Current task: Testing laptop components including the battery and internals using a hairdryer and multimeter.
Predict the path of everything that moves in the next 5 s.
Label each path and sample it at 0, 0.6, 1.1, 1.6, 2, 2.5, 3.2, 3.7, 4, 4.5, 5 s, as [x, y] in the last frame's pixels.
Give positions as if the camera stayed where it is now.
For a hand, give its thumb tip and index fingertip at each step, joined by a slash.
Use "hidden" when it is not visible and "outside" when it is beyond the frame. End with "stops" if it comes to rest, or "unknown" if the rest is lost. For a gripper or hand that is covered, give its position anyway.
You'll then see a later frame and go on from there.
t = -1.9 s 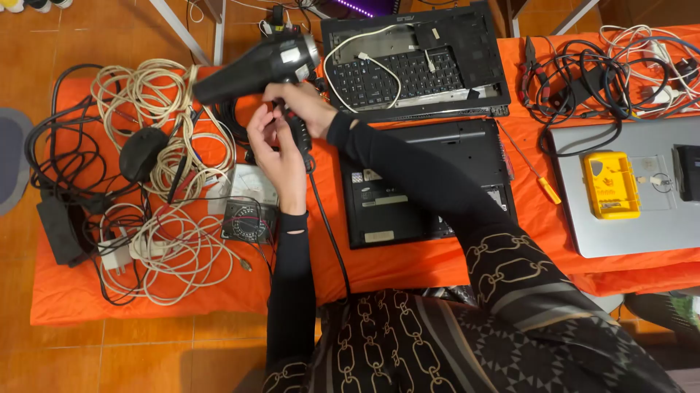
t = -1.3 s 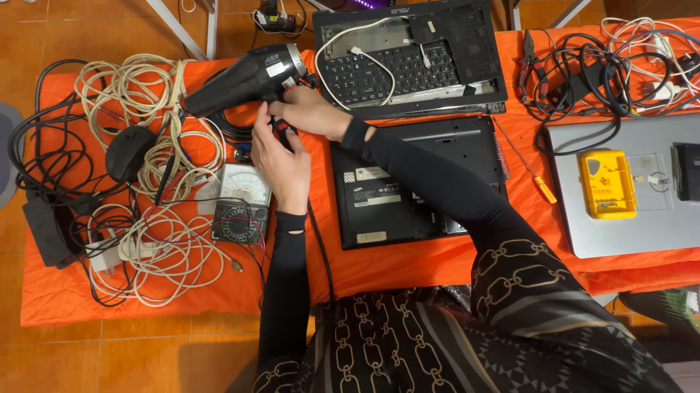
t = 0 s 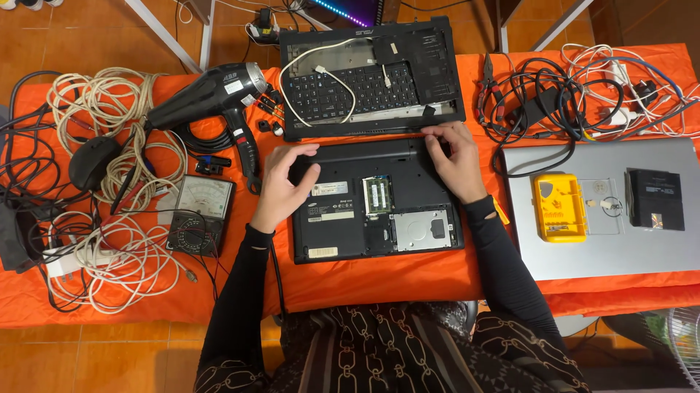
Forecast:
black laptop battery: [366, 151] [366, 151] [366, 151] [354, 159] [354, 160] [354, 161] [356, 161] [356, 159] [356, 158] [355, 147] [356, 137]
left hand: [316, 166]/[315, 149] [318, 164]/[307, 142] [320, 176]/[299, 136] [319, 177]/[292, 132] [319, 178]/[296, 132] [317, 179]/[296, 133] [318, 183]/[304, 136] [318, 185]/[301, 136] [317, 185]/[300, 137] [318, 187]/[301, 138] [328, 159]/[297, 106]
right hand: [429, 138]/[425, 131] [410, 154]/[417, 135] [407, 162]/[421, 146] [368, 173]/[376, 151] [367, 172]/[377, 152] [365, 171]/[376, 152] [368, 170]/[380, 150] [366, 167]/[379, 150] [367, 166]/[380, 149] [368, 158]/[377, 138] [380, 149]/[374, 130]

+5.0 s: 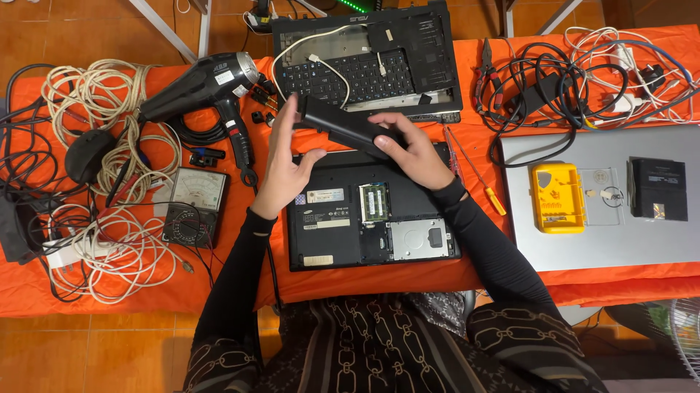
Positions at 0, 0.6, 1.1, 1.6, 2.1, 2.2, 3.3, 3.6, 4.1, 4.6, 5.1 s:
black laptop battery: [352, 129] [351, 147] [352, 137] [348, 138] [351, 136] stops
left hand: [326, 152]/[292, 99] [325, 149]/[311, 137] [320, 144]/[307, 132] [320, 146]/[308, 132] [321, 146]/[311, 127] [318, 144]/[310, 124] [317, 142]/[310, 123] [317, 141]/[310, 122] [317, 141]/[310, 122] [317, 141]/[310, 122] [318, 143]/[312, 128]
right hand: [378, 141]/[372, 121] [390, 136]/[379, 145] [381, 147]/[385, 128] [380, 144]/[385, 125] [382, 143]/[389, 120] stops

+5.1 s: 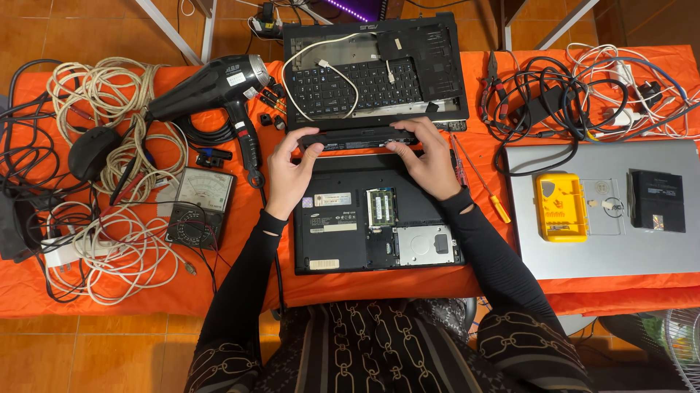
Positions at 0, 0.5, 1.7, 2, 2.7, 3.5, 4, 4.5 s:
right hand: [388, 146]/[395, 126] [387, 146]/[395, 128] [389, 146]/[397, 129] [390, 145]/[397, 130] [393, 146]/[400, 132] [403, 150]/[403, 137] [389, 149]/[403, 122] [391, 146]/[398, 116]

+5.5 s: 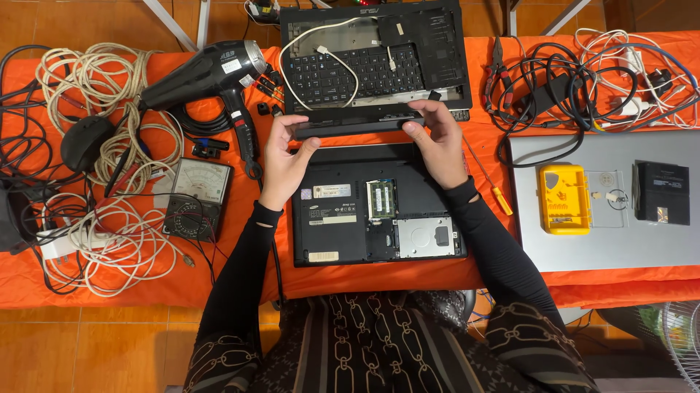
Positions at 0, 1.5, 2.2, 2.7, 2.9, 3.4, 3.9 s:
black hairdryer: [217, 73] [217, 73] [217, 73] [208, 63] [209, 59] [339, 76] [380, 107]
black laptop battery: [357, 122] [351, 122] [268, 121] [195, 126] [190, 127] [202, 123] [220, 119]
left hand: [321, 140]/[306, 120] [311, 137]/[277, 95] [235, 125]/[256, 105] [159, 135]/[178, 112] [155, 139]/[170, 115] [168, 132]/[176, 112] [195, 120]/[197, 110]
right hand: [405, 126]/[411, 106] [396, 135]/[406, 104] [316, 152]/[315, 108] [218, 100]/[225, 100] [214, 90]/[226, 95] [333, 120]/[336, 117] [373, 147]/[377, 162]

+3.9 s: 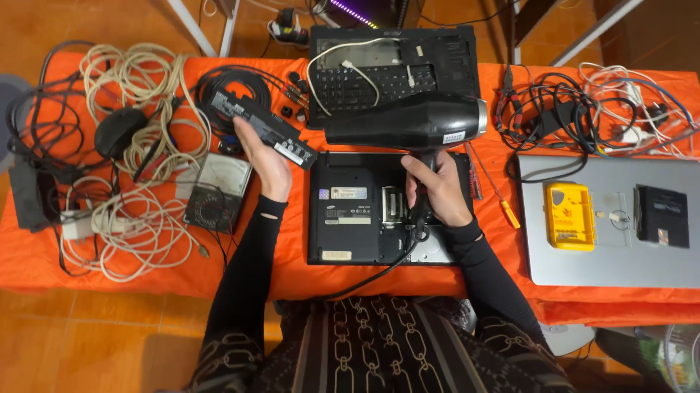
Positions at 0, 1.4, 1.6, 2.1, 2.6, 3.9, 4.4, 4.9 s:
black hairdryer: [419, 124] [421, 136] [423, 135] [424, 134] [423, 133] [441, 131] [439, 133] [436, 135]
black laptop battery: [260, 127] [269, 125] [272, 127] [279, 115] [280, 117] [319, 133] [319, 133] [313, 138]
left hand: [240, 125]/[239, 117] [270, 117]/[260, 102] [268, 118]/[266, 109] [266, 122]/[266, 94] [261, 118]/[265, 95] [313, 131]/[317, 108] [310, 130]/[317, 109] [310, 133]/[317, 115]
right hand: [409, 160]/[411, 175] [408, 170]/[408, 176] [410, 169]/[410, 173] [411, 168]/[411, 172] [409, 168]/[407, 170] [426, 163]/[423, 185] [424, 165]/[418, 171] [421, 165]/[415, 177]

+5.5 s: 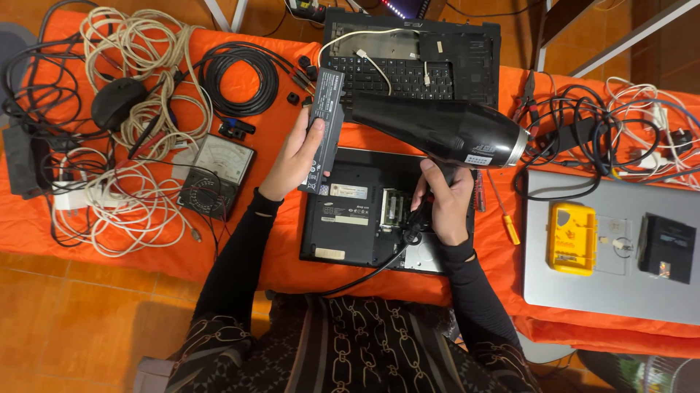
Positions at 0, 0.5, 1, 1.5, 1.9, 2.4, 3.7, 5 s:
black hairdryer: [448, 132] [452, 134] [442, 137] [470, 131] [466, 133] [439, 133] [475, 130] [256, 47]
black laptop battery: [323, 130] [315, 122] [312, 120] [338, 135] [329, 125] [289, 96] [325, 109] [196, 105]
left hand: [320, 120]/[331, 110] [304, 114]/[321, 100] [312, 118]/[324, 106] [332, 136]/[355, 115] [330, 132]/[338, 103] [288, 100]/[295, 80] [337, 138]/[319, 90] [185, 110]/[197, 91]
right hand: [427, 162]/[420, 167] [426, 165]/[421, 164] [418, 171]/[413, 177] [441, 161]/[434, 166] [437, 163]/[428, 170] [418, 169]/[416, 172] [445, 160]/[440, 178] [254, 69]/[257, 79]

